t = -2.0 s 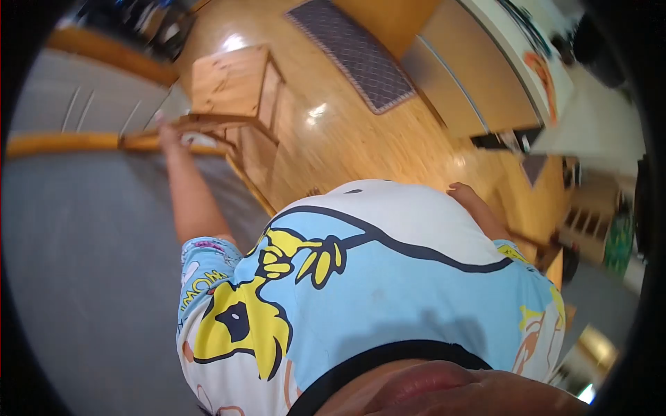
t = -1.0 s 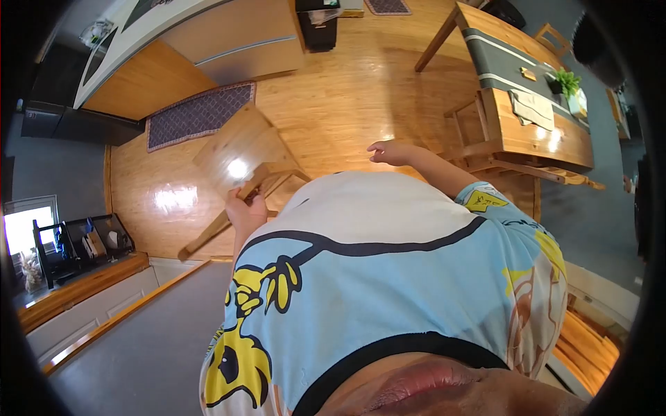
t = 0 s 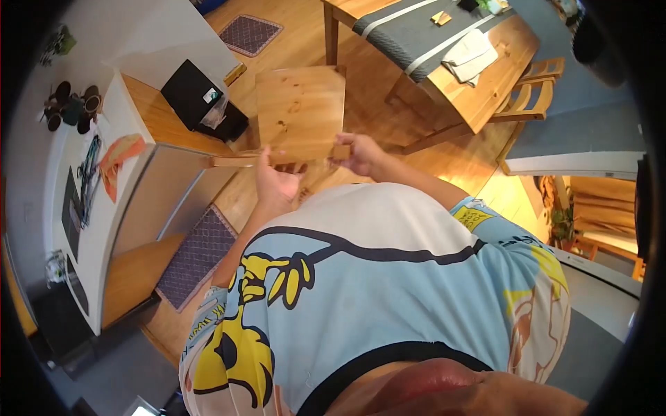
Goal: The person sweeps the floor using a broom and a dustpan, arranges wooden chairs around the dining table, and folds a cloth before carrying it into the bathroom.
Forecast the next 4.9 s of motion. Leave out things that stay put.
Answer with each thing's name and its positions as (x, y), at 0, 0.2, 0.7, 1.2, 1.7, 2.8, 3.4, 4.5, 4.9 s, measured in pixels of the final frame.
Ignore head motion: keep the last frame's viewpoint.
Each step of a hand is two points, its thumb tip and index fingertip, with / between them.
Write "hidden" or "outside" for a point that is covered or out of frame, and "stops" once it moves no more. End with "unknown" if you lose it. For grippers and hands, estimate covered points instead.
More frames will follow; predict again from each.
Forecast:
wooden chair: (300, 122) (284, 93) (280, 23) outside outside outside outside outside outside
left hand: (271, 148)/(279, 148) (256, 121)/(261, 121) (251, 30)/(251, 34) outside outside outside outside outside outside
right hand: (338, 139)/(331, 135) (337, 99)/(333, 95) (316, 19)/(310, 22) outside outside outside outside outside outside

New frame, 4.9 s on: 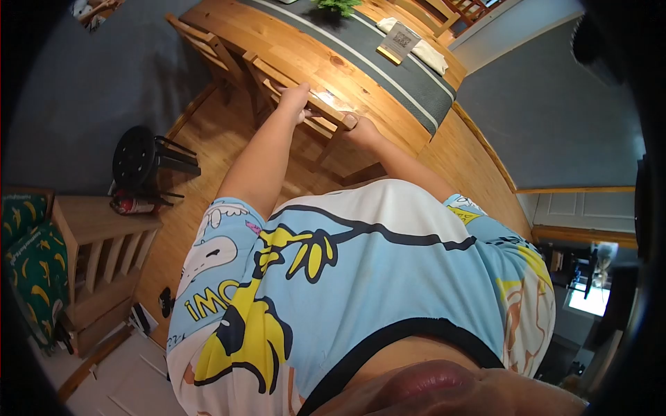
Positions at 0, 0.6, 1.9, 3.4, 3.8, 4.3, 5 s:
wooden chair: (315, 114) (313, 109) hidden hidden (526, 122) (526, 122) hidden
beige cloth: (427, 53) (427, 53) (433, 48) (505, 144) (489, 147) (461, 166) (448, 192)
left hand: (310, 86)/(288, 84) (304, 84)/(283, 77) (434, 69)/(445, 65) (504, 145)/(497, 137) (483, 159)/(476, 160) (466, 206)/(460, 208) (458, 219)/(448, 217)
right hand: (341, 133)/(337, 116) (383, 182)/(381, 166) (488, 195)/(487, 195) (508, 140)/(503, 139) (494, 117)/(489, 117) (459, 124)/(453, 125) (460, 190)/(449, 197)

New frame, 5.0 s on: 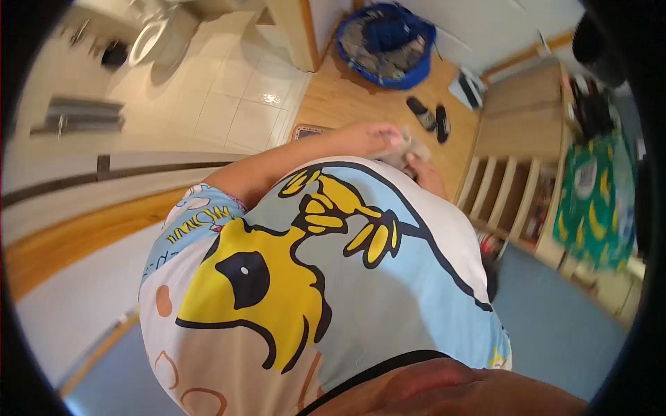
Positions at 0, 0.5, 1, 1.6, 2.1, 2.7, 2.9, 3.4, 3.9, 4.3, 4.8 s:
beige cloth: (401, 151) (297, 95) (181, 18) (114, 88) (113, 64) (127, 79) (132, 87) (211, 186) (232, 228) (254, 233) (247, 217)
left hand: (398, 107)/(399, 109) (300, 83)/(283, 69) (215, 32)/(216, 31) (142, 92)/(144, 95) (132, 94)/(134, 99) (151, 95)/(151, 103) (158, 93)/(159, 104) (239, 177)/(241, 188) (266, 217)/(270, 226) (275, 221)/(278, 232) (279, 225)/(279, 231)
right hand: (415, 147)/(412, 135) (298, 92)/(287, 80) (155, 1)/(152, 6) (88, 77)/(86, 86) (99, 42)/(97, 46) (108, 69)/(108, 75) (117, 75)/(119, 83) (186, 167)/(188, 174) (199, 206)/(201, 219) (211, 202)/(213, 212) (232, 185)/(230, 195)

